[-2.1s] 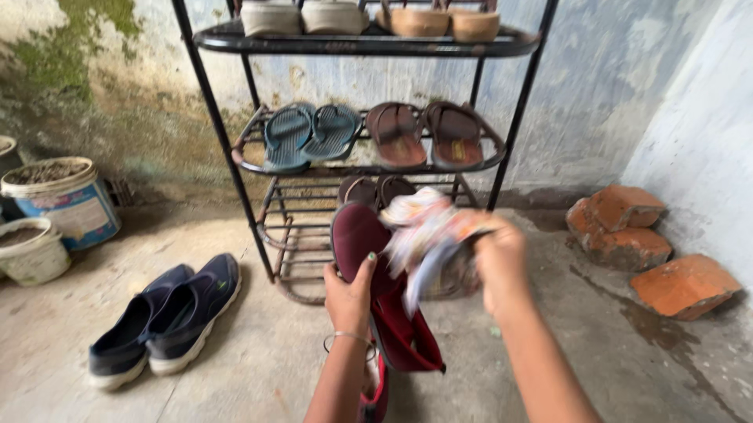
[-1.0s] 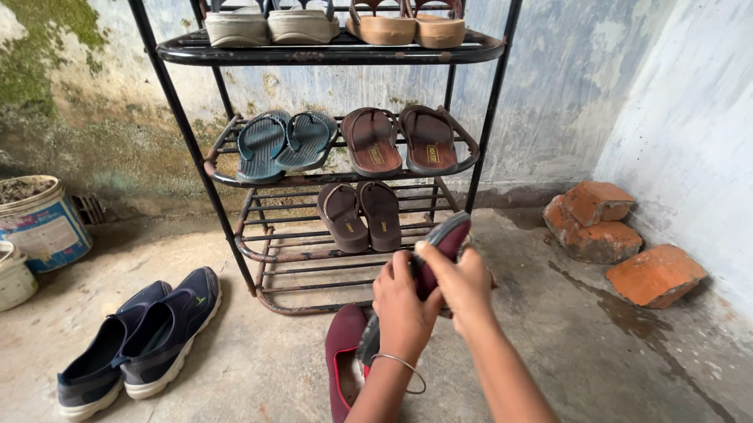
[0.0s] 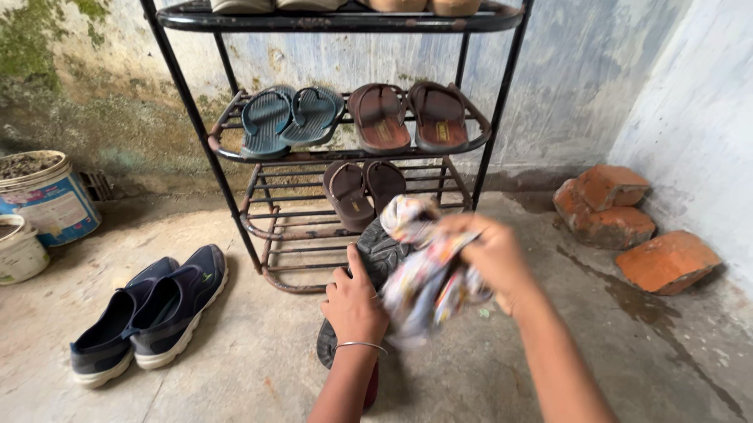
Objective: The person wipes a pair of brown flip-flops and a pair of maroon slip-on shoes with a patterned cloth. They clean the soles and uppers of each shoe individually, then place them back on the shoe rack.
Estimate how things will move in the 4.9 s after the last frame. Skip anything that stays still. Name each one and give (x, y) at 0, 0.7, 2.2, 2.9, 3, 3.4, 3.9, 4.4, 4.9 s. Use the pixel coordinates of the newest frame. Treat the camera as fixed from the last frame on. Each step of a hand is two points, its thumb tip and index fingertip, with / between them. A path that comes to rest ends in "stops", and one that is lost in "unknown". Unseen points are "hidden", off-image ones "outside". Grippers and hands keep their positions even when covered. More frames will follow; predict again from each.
maroon slip-on shoe with red insole: (372, 273) (373, 275) (284, 280) (314, 250) (325, 252) (343, 247) (360, 248) (347, 250) (353, 271)
colorful patterned cloth: (429, 268) (621, 197) (563, 216) (387, 291) (418, 284) (394, 277) (406, 251) (404, 258) (380, 279)
left hand: (394, 297)/(349, 243) (391, 300)/(329, 257) (263, 265)/(292, 264) (334, 243)/(288, 261) (345, 246)/(292, 254) (363, 255)/(310, 245) (388, 269)/(331, 234) (379, 273)/(317, 233) (356, 282)/(322, 235)
right hand: (459, 248)/(445, 225) (533, 209)/(547, 174) (519, 224)/(550, 201) (428, 281)/(405, 265) (455, 262)/(440, 241) (430, 274)/(415, 263) (444, 260)/(426, 242) (438, 248)/(423, 232) (415, 262)/(393, 249)

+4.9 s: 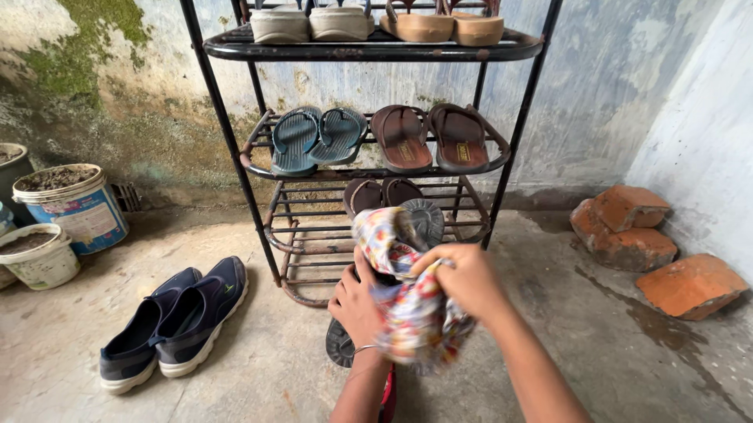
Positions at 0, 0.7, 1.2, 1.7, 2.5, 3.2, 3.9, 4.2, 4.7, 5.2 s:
maroon slip-on shoe with red insole: (382, 280) (385, 287) (362, 296) (380, 293) (426, 301) (409, 302) (406, 301) (397, 297) (387, 289) (392, 289)
colorful patterned cloth: (409, 288) (514, 229) (491, 239) (485, 260) (452, 284) (497, 223) (613, 240) (498, 244) (511, 248) (547, 232)
left hand: (384, 291)/(353, 244) (405, 291)/(340, 271) (365, 275)/(333, 311) (386, 283)/(340, 288) (415, 266)/(402, 254) (395, 264)/(390, 258) (386, 264)/(389, 259) (347, 261)/(381, 256) (341, 253)/(367, 255) (361, 251)/(359, 252)
right hand: (445, 272)/(422, 259) (551, 232)/(565, 205) (528, 240)/(528, 218) (516, 265)/(506, 245) (432, 294)/(434, 275) (538, 216)/(550, 195) (524, 225)/(530, 199) (531, 253)/(542, 222) (539, 248)/(549, 218) (567, 241)/(572, 222)

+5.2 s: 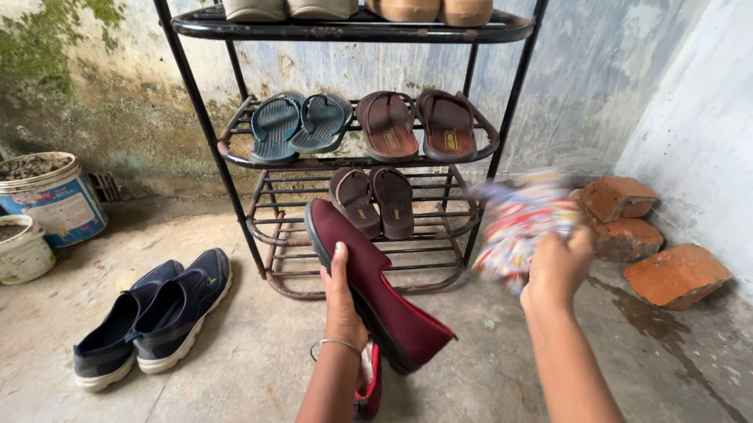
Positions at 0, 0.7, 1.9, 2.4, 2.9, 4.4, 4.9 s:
maroon slip-on shoe with red insole: (372, 287) (394, 317) (403, 303) (412, 288) (381, 299) (301, 290) (295, 279)
colorful patterned cloth: (527, 228) (408, 214) (453, 337) (459, 322) (601, 236) (599, 260) (567, 234)
left hand: (339, 248)/(338, 249) (363, 259)/(372, 249) (364, 256)/(387, 263) (403, 291)/(382, 273) (364, 301)/(354, 286) (301, 295)/(309, 286) (301, 286)/(281, 308)
right hand: (546, 236)/(551, 218) (436, 267)/(413, 241) (418, 316)/(415, 297) (441, 303)/(449, 285) (561, 234)/(584, 226) (518, 254)/(546, 226) (525, 240)/(550, 223)

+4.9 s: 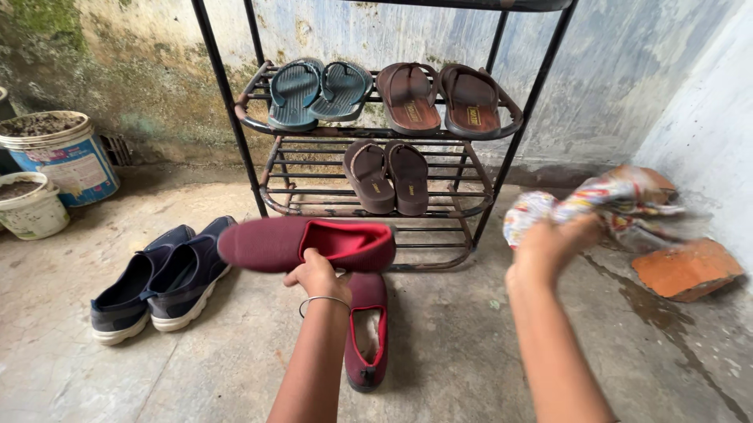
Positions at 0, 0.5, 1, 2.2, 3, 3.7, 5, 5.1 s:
maroon slip-on shoe with red insole: (308, 243) (349, 241) (370, 251) (402, 301) (415, 310) (414, 293) (375, 244) (361, 243)
colorful patterned cloth: (594, 211) (558, 199) (580, 189) (438, 235) (391, 280) (628, 201) (435, 257) (529, 201)
left hand: (314, 250)/(293, 271) (348, 244)/(322, 240) (368, 252)/(341, 236) (403, 272)/(389, 250) (418, 288)/(400, 271) (411, 280)/(391, 263) (364, 239)/(357, 235) (349, 238)/(344, 232)
right hand: (548, 215)/(576, 199) (515, 211)/(534, 190) (560, 214)/(606, 188) (453, 256)/(453, 250) (426, 284)/(426, 255) (571, 220)/(617, 196) (476, 250)/(468, 223) (540, 220)/(571, 214)

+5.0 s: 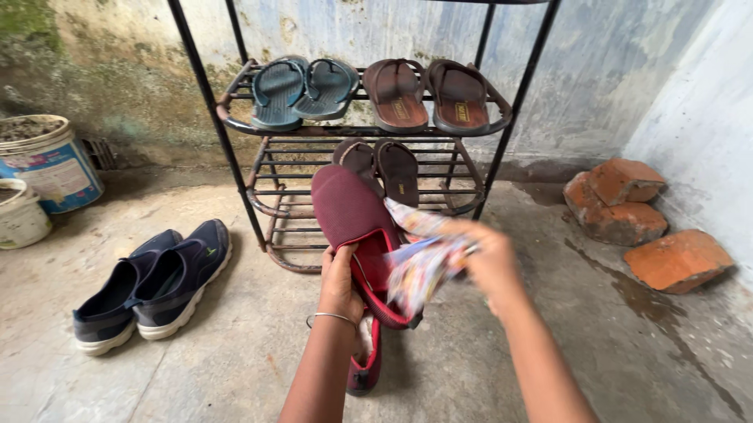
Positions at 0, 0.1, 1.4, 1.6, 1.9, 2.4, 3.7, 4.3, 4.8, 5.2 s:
maroon slip-on shoe with red insole: (365, 244) (350, 245) (341, 232) (351, 239) (357, 235) (375, 255) (434, 272) (379, 266) (350, 280) (319, 285)
colorful patterned cloth: (426, 256) (518, 197) (403, 275) (548, 198) (403, 266) (411, 256) (477, 281) (471, 217) (468, 208) (428, 262)
left hand: (354, 240)/(346, 236) (338, 239)/(333, 234) (345, 227)/(318, 222) (355, 235)/(325, 228) (363, 240)/(331, 219) (379, 261)/(352, 232) (412, 236)/(399, 242) (402, 280)/(344, 238) (346, 254)/(297, 301) (309, 257)/(298, 312)
right hand: (467, 248)/(458, 221) (530, 216)/(561, 209) (439, 250)/(424, 238) (522, 215)/(541, 193) (438, 256)/(426, 247) (456, 237)/(441, 227) (454, 277)/(447, 261) (509, 219)/(503, 201) (504, 232)/(500, 200) (473, 257)/(460, 243)

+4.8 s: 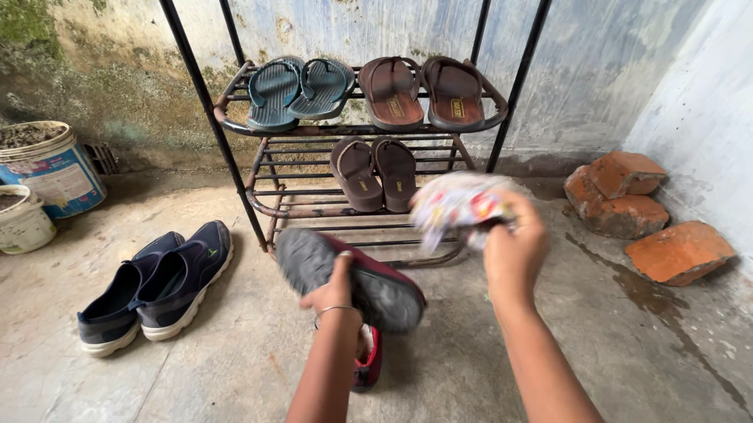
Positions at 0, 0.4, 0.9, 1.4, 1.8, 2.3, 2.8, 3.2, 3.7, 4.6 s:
maroon slip-on shoe with red insole: (351, 280) (320, 285) (365, 279) (436, 298) (453, 311) (445, 320) stops
maroon slip-on shoe with pale insole: (367, 352) (367, 352) (367, 352) (367, 352) (367, 352) (362, 306) (351, 305) (354, 304) (346, 258) (366, 119)
colorful patterned cloth: (465, 206) (426, 260) (474, 273) (488, 325) (481, 290) (423, 261) (383, 308) (377, 308) (383, 253) outside
left hand: (346, 255)/(298, 302) (309, 257)/(299, 313) (352, 255)/(330, 296) (407, 269)/(433, 284) (413, 293)/(400, 295) (348, 302)/(330, 307) (355, 328)/(332, 331) (348, 334)/(331, 327) (351, 272)/(339, 277) (356, 131)/(331, 144)
right hand: (501, 228)/(496, 196) (471, 254)/(458, 241) (497, 274)/(486, 265) (454, 292)/(445, 293) (444, 312)/(453, 299) (438, 253)/(454, 232) (371, 333)/(385, 321) (375, 336)/(386, 322) (394, 277)/(399, 269) (617, 15)/outside

